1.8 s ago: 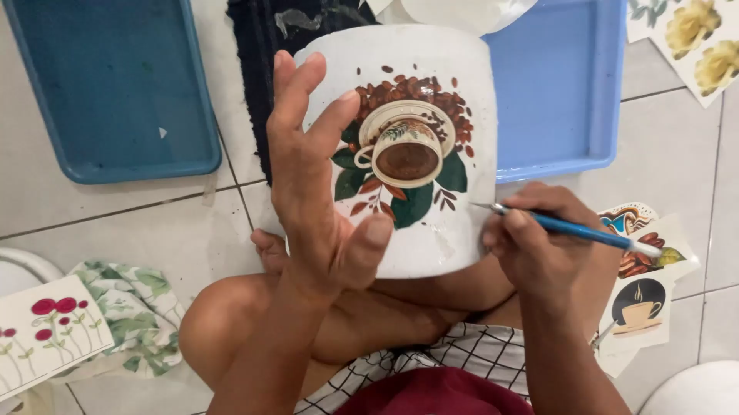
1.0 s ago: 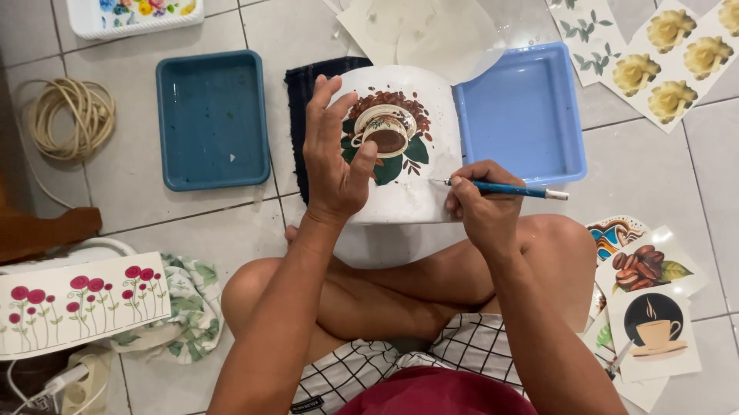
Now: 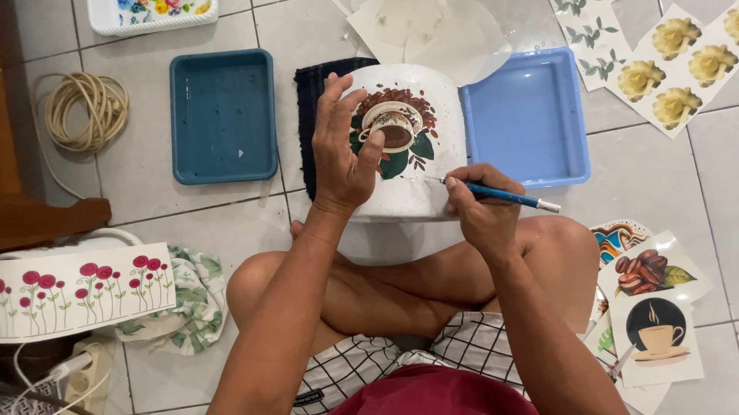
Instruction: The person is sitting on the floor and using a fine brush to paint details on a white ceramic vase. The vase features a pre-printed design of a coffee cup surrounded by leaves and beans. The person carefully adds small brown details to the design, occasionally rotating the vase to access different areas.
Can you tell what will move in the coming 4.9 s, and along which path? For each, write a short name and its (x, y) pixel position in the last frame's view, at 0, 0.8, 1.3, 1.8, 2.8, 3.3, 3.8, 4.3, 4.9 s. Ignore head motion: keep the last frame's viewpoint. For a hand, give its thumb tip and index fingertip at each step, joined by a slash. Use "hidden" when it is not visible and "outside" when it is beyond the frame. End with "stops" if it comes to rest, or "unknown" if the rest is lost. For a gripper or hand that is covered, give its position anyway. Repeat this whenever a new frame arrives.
blue-handled fine craft tool: (497, 194) (488, 190) (490, 192) (491, 193) (546, 252) (537, 258) (557, 255) (545, 244) (533, 247)
left hand: (375, 132)/(368, 96) (379, 131)/(368, 95) (380, 131)/(368, 96) (380, 130)/(368, 96) (416, 211)/(419, 191) (374, 147)/(357, 178) (444, 27)/(452, 31) (449, 5)/(455, 18) outside
right hand: (451, 176)/(451, 182) (443, 174)/(443, 178) (444, 175)/(443, 180) (447, 176)/(444, 181) (504, 233)/(500, 232) (502, 240)/(495, 246) (519, 240)/(518, 270) (511, 229)/(498, 245) (500, 235)/(490, 240)

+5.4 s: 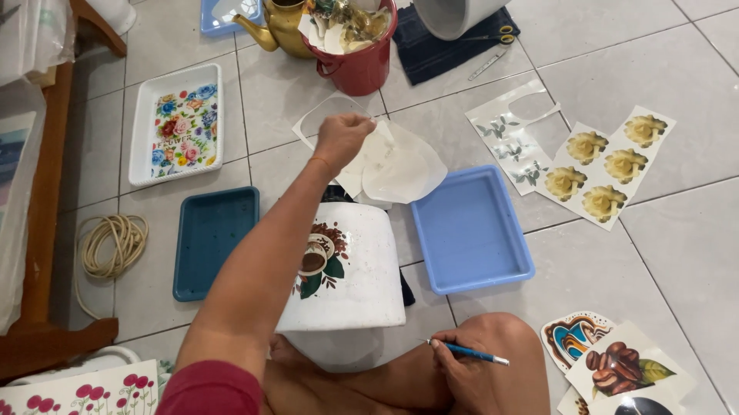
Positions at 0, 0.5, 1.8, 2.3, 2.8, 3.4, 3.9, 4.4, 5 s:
white ceramic vase with coffee cup design: (344, 267) (344, 267) (344, 267) (341, 261) (346, 262) (341, 265) (335, 273) (335, 283) (335, 280)
blue-handled fine craft tool: (466, 352) (473, 370) outside (377, 361) (373, 351) (370, 348) (357, 341) (358, 328) (371, 330)
left hand: (376, 122)/(376, 124) (188, 288)/(175, 254) unknown
right hand: (437, 338)/(431, 344) (445, 348)/(436, 344) (435, 405)/(435, 372) (350, 337)/(359, 321) (361, 333)/(360, 317) (357, 330)/(353, 315) (342, 317)/(348, 325) (338, 322)/(341, 306) (363, 328)/(355, 289)

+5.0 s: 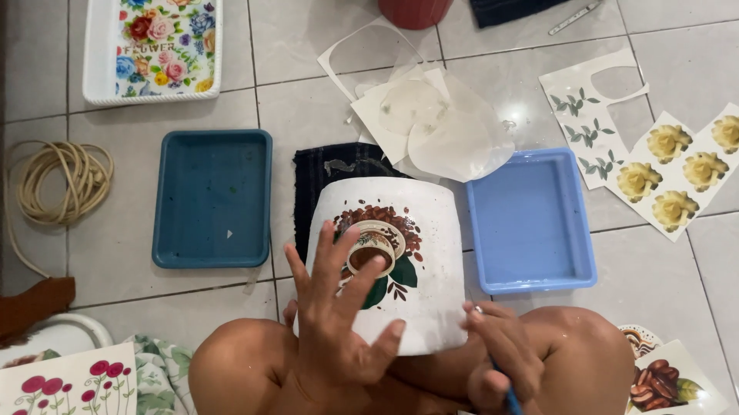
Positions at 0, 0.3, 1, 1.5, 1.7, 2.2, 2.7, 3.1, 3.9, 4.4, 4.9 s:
white ceramic vase with coffee cup design: (383, 265) (377, 251) (361, 231) (356, 223) (356, 224) (354, 227) (348, 226) (348, 227) (348, 231) stops
blue-handled fine craft tool: (501, 375) (490, 333) (449, 289) (448, 292) (446, 290) (444, 293) (440, 293) (442, 295) (417, 293) (439, 327) (438, 347)
left hand: (400, 321)/(386, 261) (422, 319)/(405, 274) (413, 303)/(398, 261) (412, 299)/(397, 252) (412, 297)/(397, 255) (407, 298)/(396, 259) (400, 293)/(394, 261) (399, 292)/(394, 264) (382, 295)/(394, 264) (382, 301)/(391, 259) (380, 301)/(391, 259)
right hand: (483, 366)/(471, 309) (474, 307)/(458, 286) (427, 287)/(419, 272) (422, 276)/(436, 274) (421, 274)/(434, 273) (421, 272)/(430, 273) (417, 270)/(425, 275) (420, 269)/(427, 284) (406, 269)/(408, 271) (424, 304)/(432, 304) (427, 314)/(429, 324)

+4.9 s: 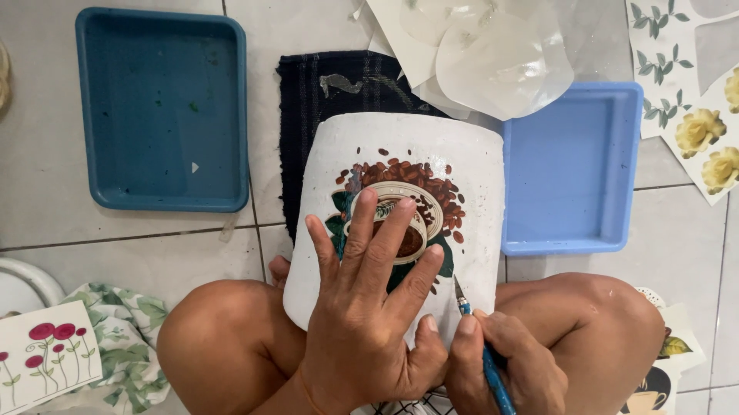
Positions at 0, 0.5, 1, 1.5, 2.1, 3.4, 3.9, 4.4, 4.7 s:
blue-handled fine craft tool: (490, 362) (577, 301) (580, 272) (577, 256) (579, 251) (575, 284) (534, 328) (522, 329) (537, 322)
left hand: (428, 316)/(445, 255) (446, 319)/(446, 252) (445, 311)/(445, 248) (443, 309)/(443, 248) (444, 309)/(443, 250) (442, 307)/(443, 247) stops
right hand: (476, 318)/(476, 327) (514, 266)/(522, 260) (497, 248)/(503, 247) (489, 239)/(496, 243) (490, 234)/(497, 240) (498, 246)/(502, 250) (480, 261)/(489, 270) (482, 268)/(487, 277) (489, 265)/(490, 270)

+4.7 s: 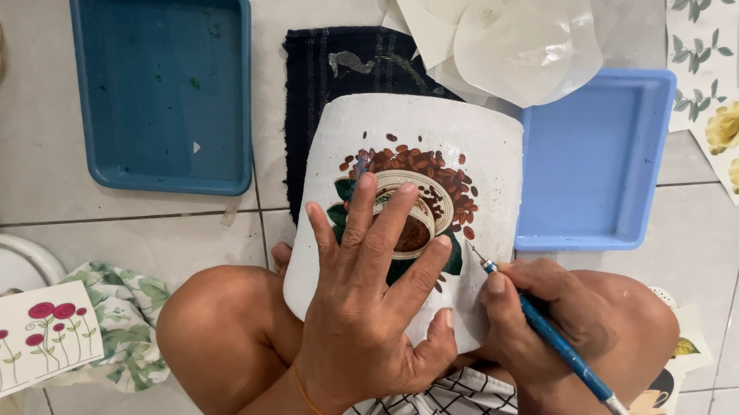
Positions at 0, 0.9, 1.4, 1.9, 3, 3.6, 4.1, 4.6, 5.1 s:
white ceramic vase with coffee cup design: (408, 217) (408, 218) (411, 217) (416, 221) (418, 231) (425, 240) (436, 241) (432, 227) (430, 228)
blue-handled fine craft tool: (550, 332) (539, 348) (565, 346) (583, 341) (566, 335) (579, 379) (626, 285) (586, 330) (576, 290)
left hand: (443, 307)/(449, 245) (441, 306)/(450, 246) (441, 304)/(451, 246) (443, 304)/(453, 251) (441, 308)/(452, 256) (447, 313)/(456, 263) (452, 318)/(460, 262) (470, 324)/(480, 247) (468, 324)/(479, 237)
right hand: (500, 269)/(501, 273) (502, 275)/(503, 288) (510, 278)/(508, 289) (518, 289)/(522, 291) (505, 279)/(508, 285) (515, 331)/(519, 333) (554, 254)/(550, 252) (529, 270)/(531, 292) (511, 247)/(514, 243)

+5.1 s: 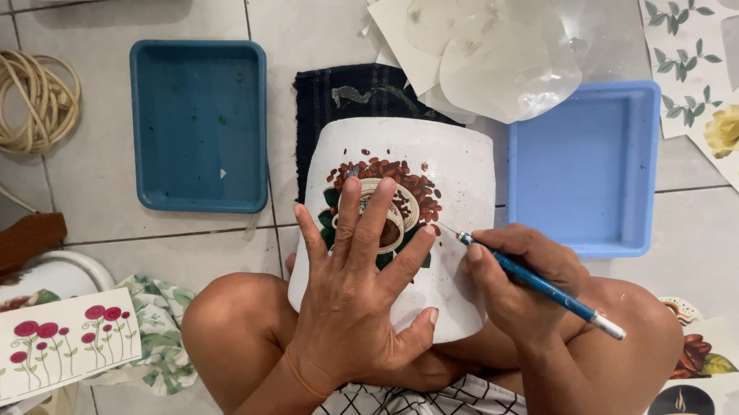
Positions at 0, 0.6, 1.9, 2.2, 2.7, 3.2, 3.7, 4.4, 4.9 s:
blue-handled fine craft tool: (532, 280) (532, 275) (527, 284) (528, 288) (520, 304) (510, 319) (497, 331) (488, 340) (473, 351)
left hand: (434, 311)/(435, 231) (436, 305)/(434, 229) (434, 302)/(435, 229) (434, 302)/(435, 228) (432, 301)/(436, 230) (432, 301)/(437, 231) (427, 301)/(436, 233) (425, 300)/(435, 236) (421, 298)/(435, 238)
right hand: (473, 243)/(477, 240) (472, 241)/(473, 238) (475, 244)/(475, 246) (476, 247)/(477, 249) (477, 254)/(475, 256) (474, 261)/(472, 268) (468, 267)/(470, 285) (467, 276)/(465, 286) (455, 284)/(456, 300)

